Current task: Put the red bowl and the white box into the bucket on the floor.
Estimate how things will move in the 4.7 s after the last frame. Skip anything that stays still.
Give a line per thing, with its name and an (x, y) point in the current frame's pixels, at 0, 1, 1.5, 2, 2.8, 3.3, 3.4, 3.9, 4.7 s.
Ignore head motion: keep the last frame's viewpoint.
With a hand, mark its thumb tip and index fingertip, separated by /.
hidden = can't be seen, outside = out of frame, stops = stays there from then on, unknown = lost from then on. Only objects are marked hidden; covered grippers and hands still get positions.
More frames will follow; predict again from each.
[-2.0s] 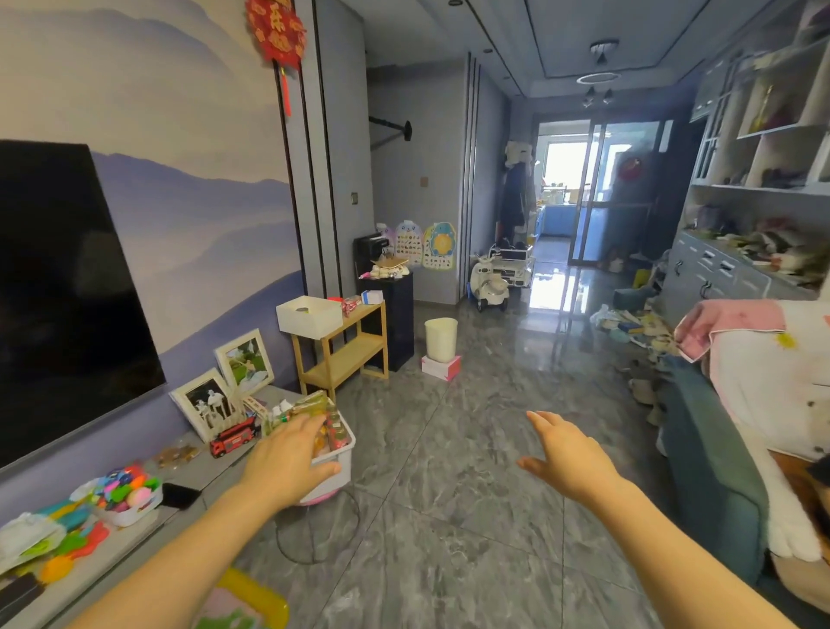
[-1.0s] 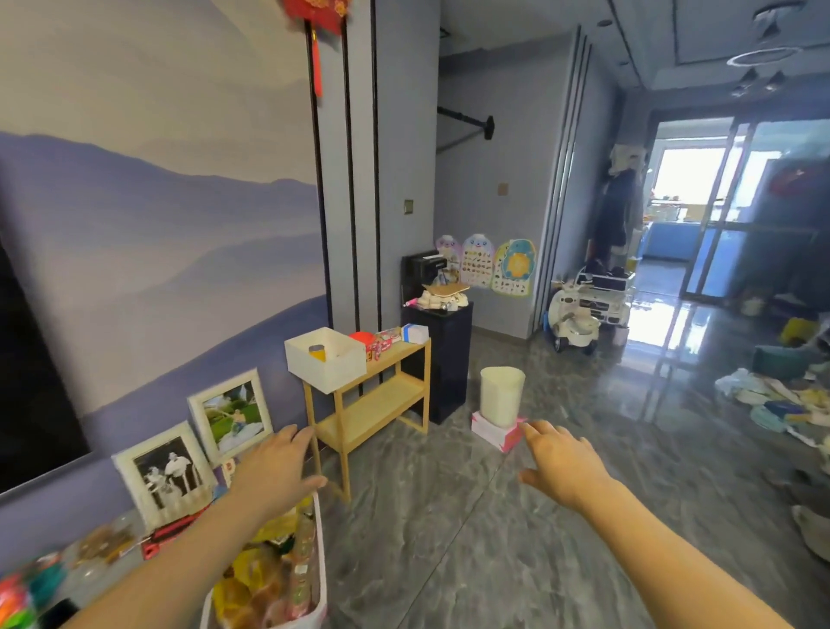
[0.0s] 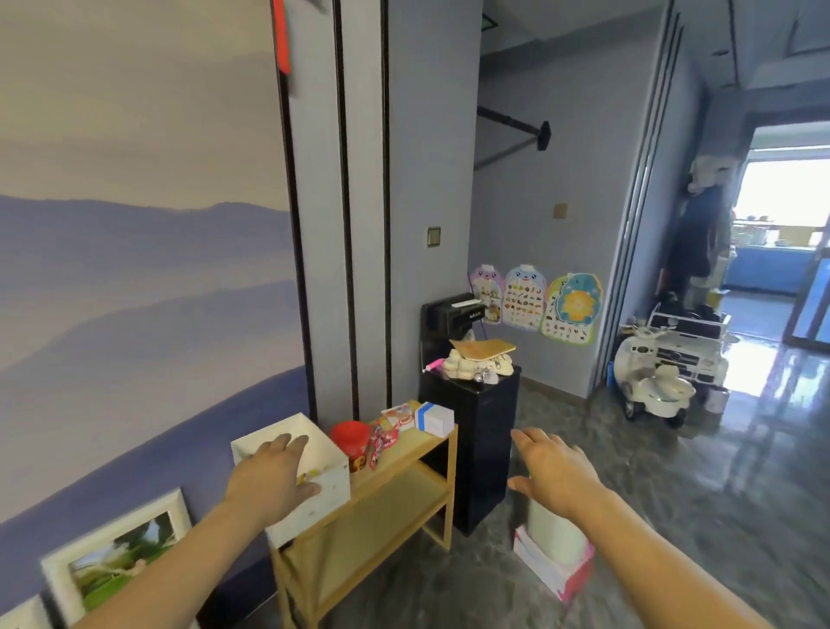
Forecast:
red bowl: (350, 441) (350, 441) (350, 441) (350, 441) (350, 441) (349, 441) (348, 444) (356, 420) (517, 416)
small white box with blue stripe: (434, 419) (434, 419) (434, 419) (434, 419) (434, 419) (430, 417) (430, 419) (437, 404) (581, 422)
left hand: (322, 482)/(307, 432) (367, 376)/(352, 357) (367, 390)/(352, 377) (369, 422)/(353, 408) (370, 440)/(355, 427) (377, 434)/(349, 414) (375, 436)/(349, 415) (382, 412)/(358, 388) (538, 404)/(523, 380)
right hand: (508, 477)/(513, 423) (459, 361)/(461, 341) (453, 364)/(454, 349) (447, 391)/(447, 376) (435, 420)/(439, 399) (432, 426)/(437, 399) (434, 427)/(437, 400) (444, 407)/(443, 383) (581, 425)/(591, 408)

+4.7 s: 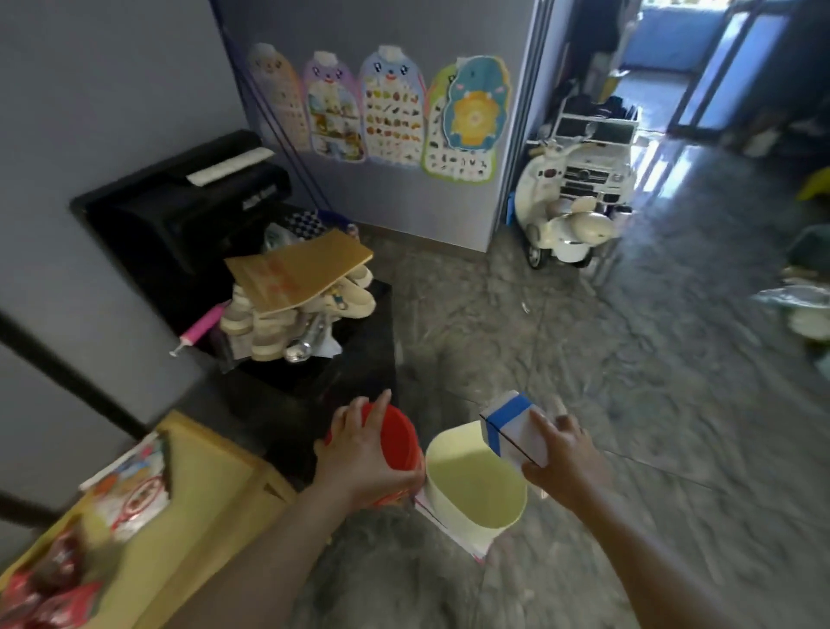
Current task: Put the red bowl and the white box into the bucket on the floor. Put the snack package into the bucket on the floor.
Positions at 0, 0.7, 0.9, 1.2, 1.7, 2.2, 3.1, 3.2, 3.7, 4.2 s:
red bowl: (386, 450) (456, 457) (459, 465) (460, 470) (460, 470) (460, 470) (460, 470) (460, 470) (460, 470) hidden
small white box with blue stripe: (516, 431) (503, 448) (497, 453) hidden hidden hidden hidden hidden hidden hidden
bunch of red snack wrappers: (49, 586) (49, 586) (49, 586) (49, 586) (49, 586) (49, 586) (43, 607) (46, 612) (79, 571) (361, 443)
white and orange snack packet: (130, 486) (130, 486) (130, 486) (130, 486) (130, 486) (130, 486) (125, 493) (133, 496) (193, 483) (447, 441)
left hand: (426, 469)/(386, 387) (493, 472)/(458, 418) (487, 478)/(460, 426) (473, 491)/(445, 436) (249, 531)/(197, 482) (51, 627)/outside (70, 619)/(40, 578) (63, 625)/(33, 591) (86, 588)/(63, 560) (368, 461)/(355, 433)
right hand: (522, 463)/(536, 405) (497, 470)/(522, 441) (490, 464)/(517, 442) (478, 471)/(501, 445) (258, 504)/(277, 451) (98, 540)/(120, 474) (114, 533)/(120, 482) (122, 537)/(128, 485) (183, 540)/(194, 470) (439, 491)/(451, 443)

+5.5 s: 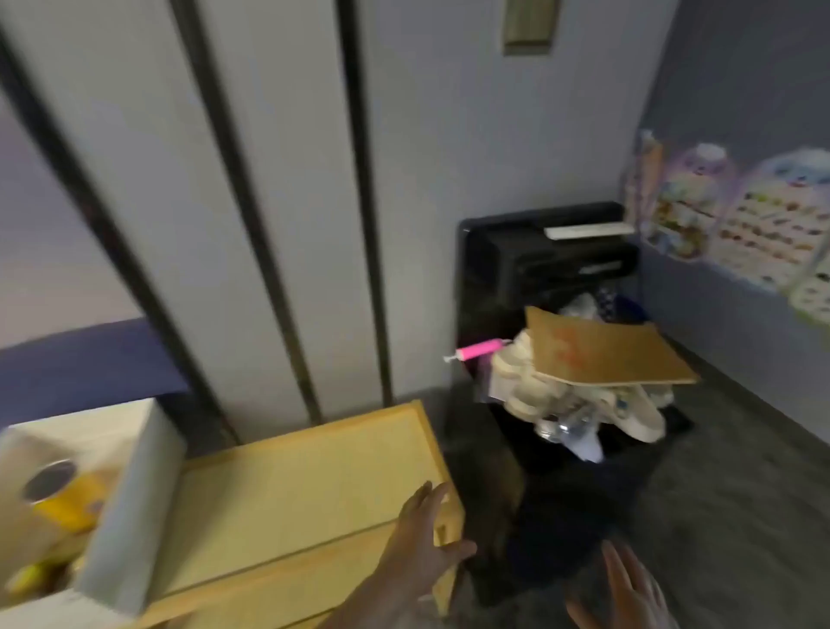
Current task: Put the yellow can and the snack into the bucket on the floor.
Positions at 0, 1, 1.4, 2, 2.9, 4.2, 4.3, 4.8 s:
yellow can: (65, 495) (65, 495) (65, 495) (79, 496) (92, 362) outside outside outside
yellow snack wrappers: (45, 573) (45, 573) (45, 573) (55, 586) (70, 445) outside outside outside
left hand: (476, 540)/(444, 475) outside (34, 486)/(18, 449) (64, 496)/(69, 450) (54, 369)/(65, 320) outside outside outside/(654, 624)
right hand: (567, 605)/(598, 535) outside outside/(47, 491) (8, 613)/(71, 535) outside/(63, 406) outside outside outside

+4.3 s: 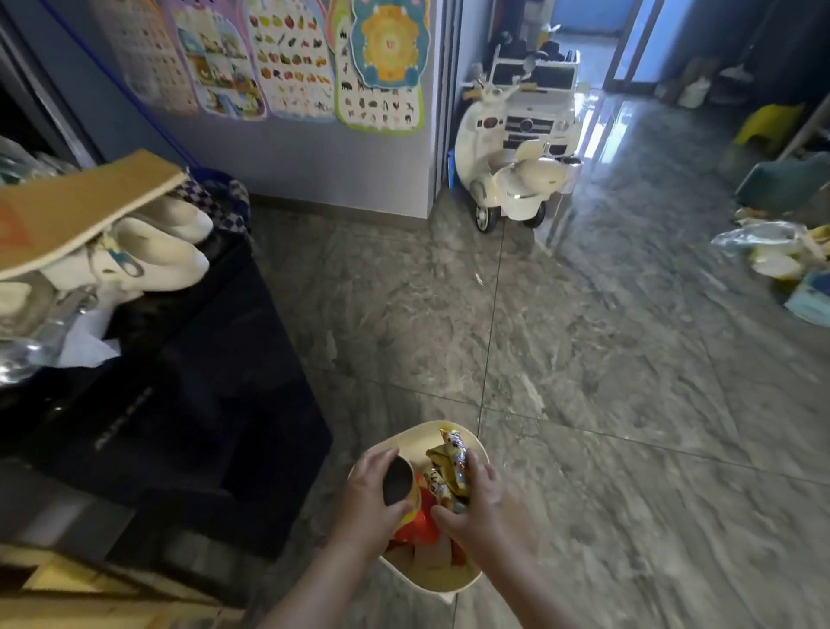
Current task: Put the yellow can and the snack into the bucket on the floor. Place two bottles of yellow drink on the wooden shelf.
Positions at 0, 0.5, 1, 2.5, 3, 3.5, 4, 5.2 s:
yellow can: (401, 489) (370, 518) stops
yellow snack wrappers: (447, 471) (446, 519) stops
left hand: (412, 497)/(396, 443) (337, 530)/(303, 455) unknown
right hand: (430, 502)/(469, 441) (395, 526)/(445, 448) outside unknown

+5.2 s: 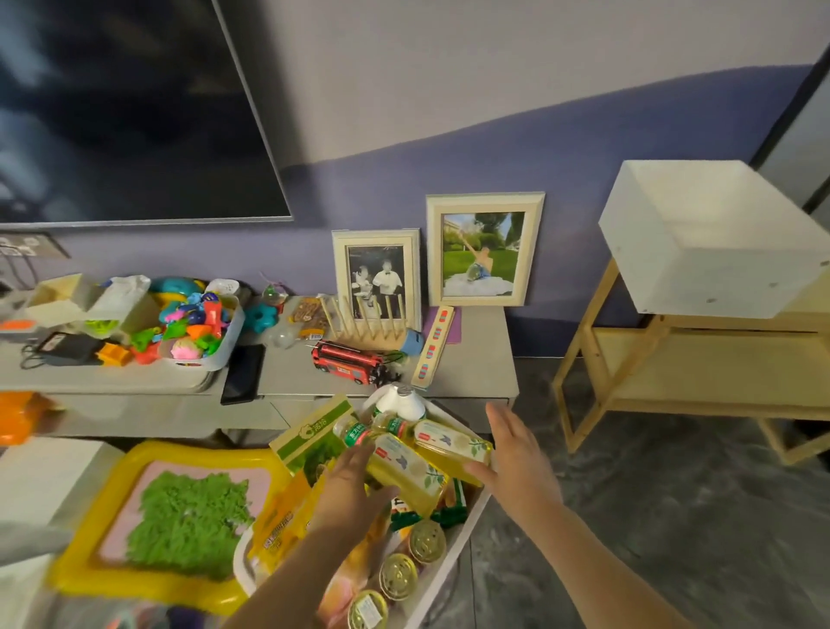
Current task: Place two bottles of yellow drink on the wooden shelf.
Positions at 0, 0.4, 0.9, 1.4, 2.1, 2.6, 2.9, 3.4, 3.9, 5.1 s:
bottle of yellow drink: (399, 468) (399, 468) (389, 453) (381, 449) (609, 344) outside outside outside outside outside
bottle of yellow drink: (445, 444) (445, 444) (436, 441) (429, 442) (732, 354) outside outside outside outside outside
left hand: (396, 484)/(373, 439) (406, 466)/(364, 437) (426, 448)/(354, 442) (416, 456)/(349, 429) (653, 392)/(595, 265) outside outside outside outside outside
right hand: (465, 460)/(491, 397) (451, 458)/(474, 399) (450, 464)/(462, 404) (434, 463)/(445, 418) (722, 395)/(765, 363) outside outside outside outside outside

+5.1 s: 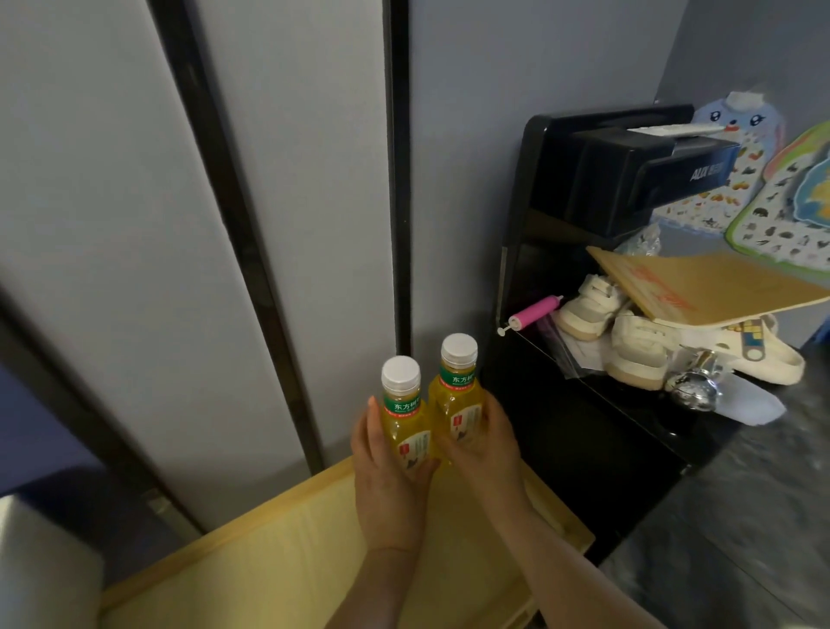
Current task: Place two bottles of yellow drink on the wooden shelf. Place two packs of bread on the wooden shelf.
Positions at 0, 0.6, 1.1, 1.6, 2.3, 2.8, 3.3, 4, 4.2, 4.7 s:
left hand: (436, 456)/(373, 400) outside/(287, 512) unknown
right hand: (433, 433)/(470, 389) outside/(558, 532) unknown

